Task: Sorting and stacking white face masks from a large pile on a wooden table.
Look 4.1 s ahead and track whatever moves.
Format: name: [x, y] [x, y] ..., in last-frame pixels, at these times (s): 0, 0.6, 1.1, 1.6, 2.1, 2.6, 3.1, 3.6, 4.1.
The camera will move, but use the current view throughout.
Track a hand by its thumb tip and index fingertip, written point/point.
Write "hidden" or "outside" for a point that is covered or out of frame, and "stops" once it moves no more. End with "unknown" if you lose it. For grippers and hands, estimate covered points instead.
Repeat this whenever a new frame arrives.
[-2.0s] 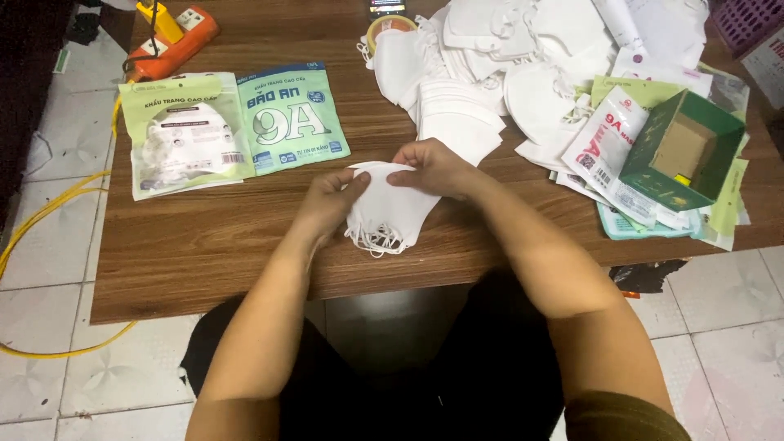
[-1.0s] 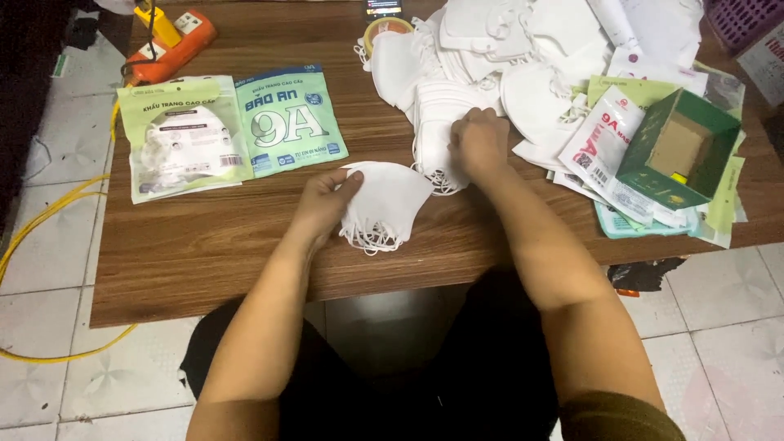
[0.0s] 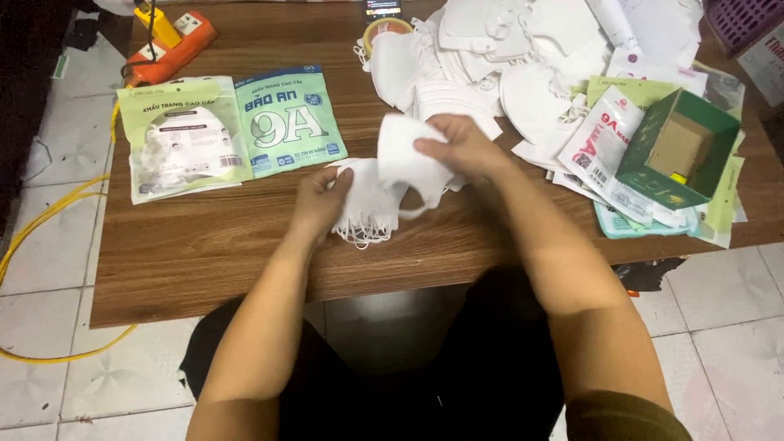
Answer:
stack of white face masks: [366, 198] [383, 206] [381, 202] [383, 205] [383, 206] [376, 206] [387, 206] stops
white face mask: [412, 157] [388, 198] hidden hidden hidden hidden hidden hidden hidden
white face mask: hidden hidden hidden [443, 152] [444, 151] [423, 138] [392, 199] hidden hidden
left hand: [353, 173]/[359, 170] [365, 176]/[371, 174] [362, 176]/[368, 174] [365, 179]/[371, 176] [366, 179]/[371, 177] [363, 180]/[368, 177] [366, 178]/[371, 176] stops
right hand: [415, 151]/[415, 143] [385, 183]/[384, 182] [420, 139]/[423, 132] [452, 149]/[461, 123] [452, 149]/[458, 129] [439, 117]/[441, 110] [393, 180]/[392, 177] [441, 139]/[449, 118] [448, 148]/[454, 129]

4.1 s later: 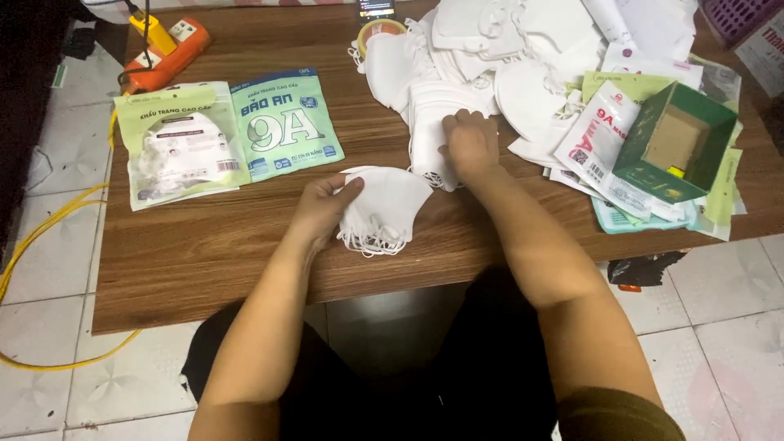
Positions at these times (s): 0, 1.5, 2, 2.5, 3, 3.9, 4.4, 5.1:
stack of white face masks: [382, 208] [382, 207] [385, 209] [376, 200] [379, 203] [300, 147] [339, 170] [368, 192]
white face mask: [436, 149] [388, 201] hidden hidden hidden hidden hidden hidden
white face mask: hidden hidden [438, 150] [430, 119] [384, 191] hidden hidden hidden
left hand: [366, 183]/[368, 181] [366, 180]/[368, 179] [368, 187]/[371, 182] [348, 171]/[356, 172] [354, 169]/[359, 167] [260, 136]/[270, 133] [300, 152]/[302, 142] [337, 181]/[349, 169]
right hand: [445, 147]/[449, 128] [388, 182]/[384, 179] [449, 147]/[455, 121] [458, 94]/[465, 91] [387, 168]/[390, 162] [357, 209]/[373, 167] [456, 146]/[459, 116] [468, 122]/[471, 118]

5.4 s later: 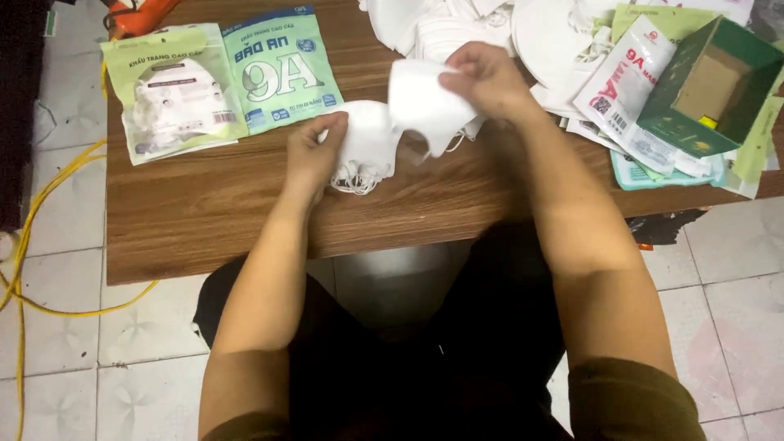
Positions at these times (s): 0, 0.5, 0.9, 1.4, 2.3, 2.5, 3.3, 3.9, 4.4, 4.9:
stack of white face masks: [364, 145] [383, 154] [382, 155] [384, 158] [383, 158] [386, 159] [387, 158] [385, 158] [369, 166] [387, 162]
white face mask: [428, 103] [386, 145] hidden hidden hidden hidden hidden hidden hidden hidden
white face mask: hidden hidden [455, 97] [453, 93] [395, 146] [392, 152] hidden hidden hidden hidden
white face mask: hidden hidden hidden hidden hidden hidden [451, 96] [447, 91] [409, 131] [396, 153]
left hand: [344, 119]/[346, 116] [353, 126]/[363, 132] [354, 128]/[362, 130] [355, 130]/[366, 133] [359, 127]/[367, 128] [360, 131]/[369, 131] [355, 129]/[366, 135] [353, 128]/[364, 139] [349, 128]/[357, 132] [362, 130]/[370, 133]
right hand: [444, 80]/[445, 75] [399, 104]/[404, 102] [469, 96]/[482, 77] [470, 89]/[480, 66] [395, 130]/[396, 126] [396, 134]/[394, 131] [461, 99]/[475, 68] [455, 90]/[459, 78] [405, 108]/[406, 105] [389, 139]/[389, 136]

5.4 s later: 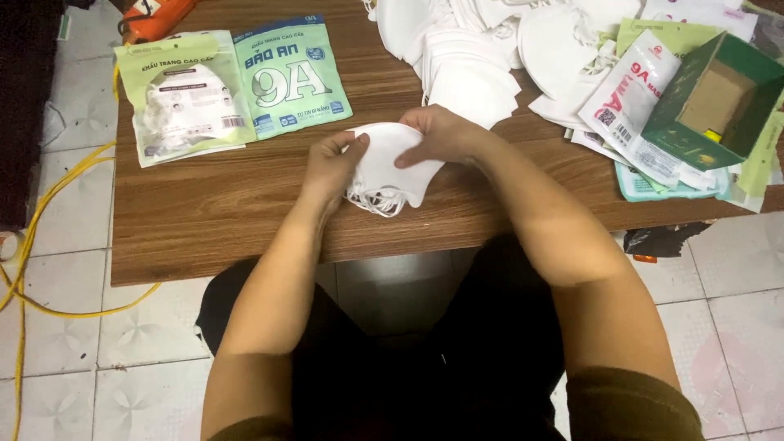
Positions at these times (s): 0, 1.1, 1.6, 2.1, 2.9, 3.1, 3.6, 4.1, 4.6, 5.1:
white face mask: hidden [453, 76] [397, 145] [394, 145] hidden hidden hidden hidden hidden hidden
white face mask: hidden hidden hidden hidden [459, 100] [458, 100] [456, 84] [389, 151] [390, 155] hidden
left hand: [367, 137]/[372, 135] [362, 137]/[364, 145] [361, 128]/[366, 123] [365, 127]/[370, 121] [355, 135]/[344, 97] [357, 135]/[370, 128] [364, 142]/[371, 128] [367, 128]/[372, 131] [366, 131]/[369, 130] [361, 130]/[366, 131]
right hand: [397, 167]/[394, 150] [478, 62]/[485, 62] [416, 131]/[419, 128] [401, 128]/[409, 99] [471, 97]/[482, 75] [475, 104]/[488, 75] [464, 78]/[476, 59] [390, 151]/[388, 120] [389, 157]/[388, 121] [472, 108]/[486, 75]

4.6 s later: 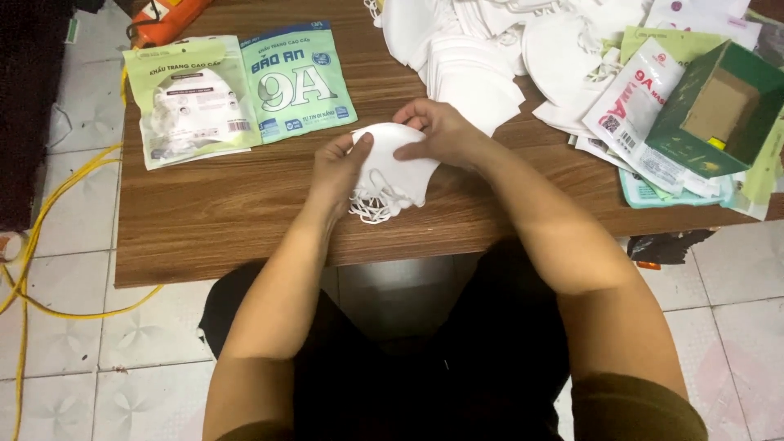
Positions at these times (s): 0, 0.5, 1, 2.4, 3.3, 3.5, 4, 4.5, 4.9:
white face mask: hidden [461, 106] [461, 105] [449, 76] [400, 157] hidden hidden hidden hidden
right hand: [395, 162]/[394, 125] [477, 113]/[491, 81] [491, 81]/[494, 78] [477, 60]/[481, 60] [410, 126]/[408, 123] [454, 93]/[459, 80] [465, 108]/[487, 78] stops

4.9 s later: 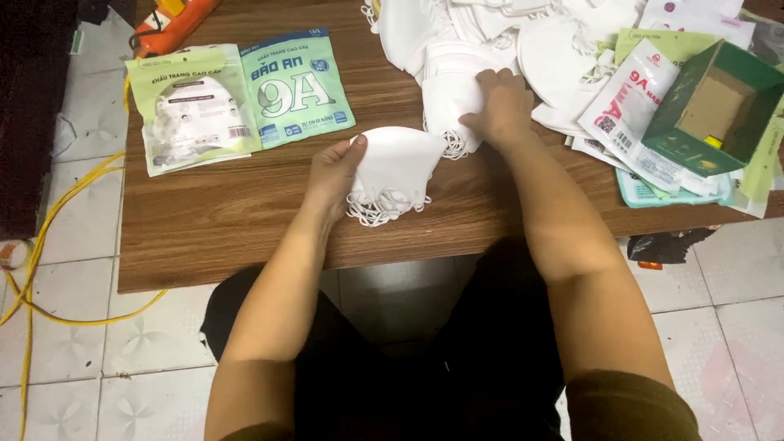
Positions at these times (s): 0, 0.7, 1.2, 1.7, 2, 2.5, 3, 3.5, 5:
white face mask: [453, 100] [436, 74] [395, 154] hidden hidden hidden hidden hidden hidden
white face mask: hidden hidden hidden hidden [455, 106] [455, 106] [453, 105] [437, 87] [386, 151]
left hand: [364, 139]/[372, 146] [359, 138]/[369, 143] [358, 135]/[370, 139] [355, 135]/[366, 141] [359, 137]/[369, 146] [364, 143]/[373, 152] [364, 143]/[374, 150] [345, 131]/[359, 133] [348, 134]/[357, 129]
right hand: [461, 119]/[479, 80] [464, 62]/[475, 57] [413, 140]/[416, 131] [431, 103]/[435, 105] [462, 118]/[481, 92] [461, 117]/[482, 91] [462, 115]/[478, 87] [459, 75]/[461, 69] [475, 116]/[492, 95]

